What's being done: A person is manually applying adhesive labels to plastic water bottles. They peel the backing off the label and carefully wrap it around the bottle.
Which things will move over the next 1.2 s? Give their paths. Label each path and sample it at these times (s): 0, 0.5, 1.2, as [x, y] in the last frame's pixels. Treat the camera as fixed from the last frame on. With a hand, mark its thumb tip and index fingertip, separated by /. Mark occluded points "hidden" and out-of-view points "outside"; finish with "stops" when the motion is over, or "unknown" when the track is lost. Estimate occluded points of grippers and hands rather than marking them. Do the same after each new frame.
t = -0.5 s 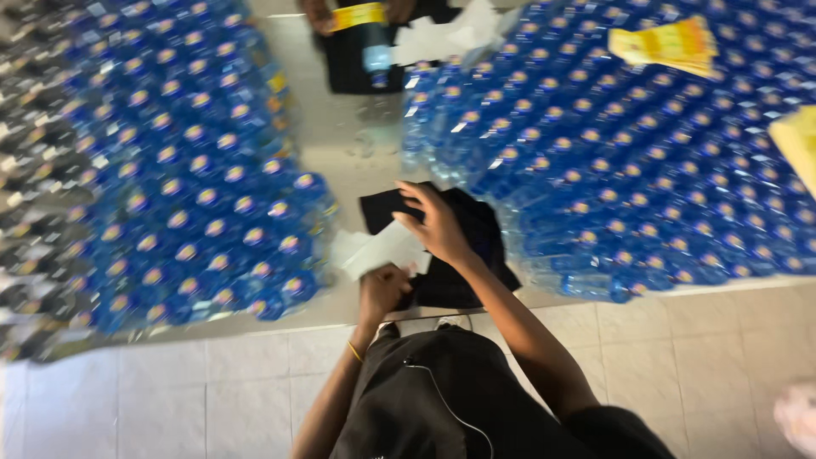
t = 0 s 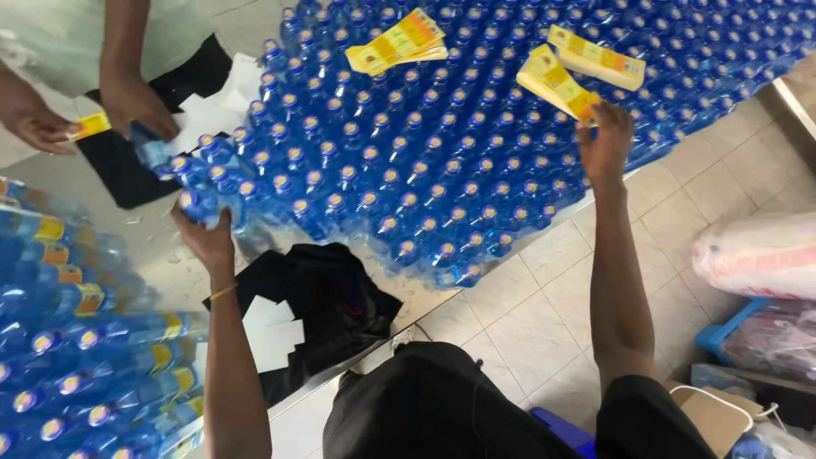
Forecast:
blue plastic water bottle: [204, 212] [276, 316] [309, 328]
yellow label with white backing: [561, 83] [558, 92] [346, 269]
left hand: [230, 201]/[173, 186] [257, 301]/[238, 298] [281, 313]/[290, 290]
right hand: [576, 123]/[586, 104] [569, 113]/[576, 106] [393, 268]/[398, 258]

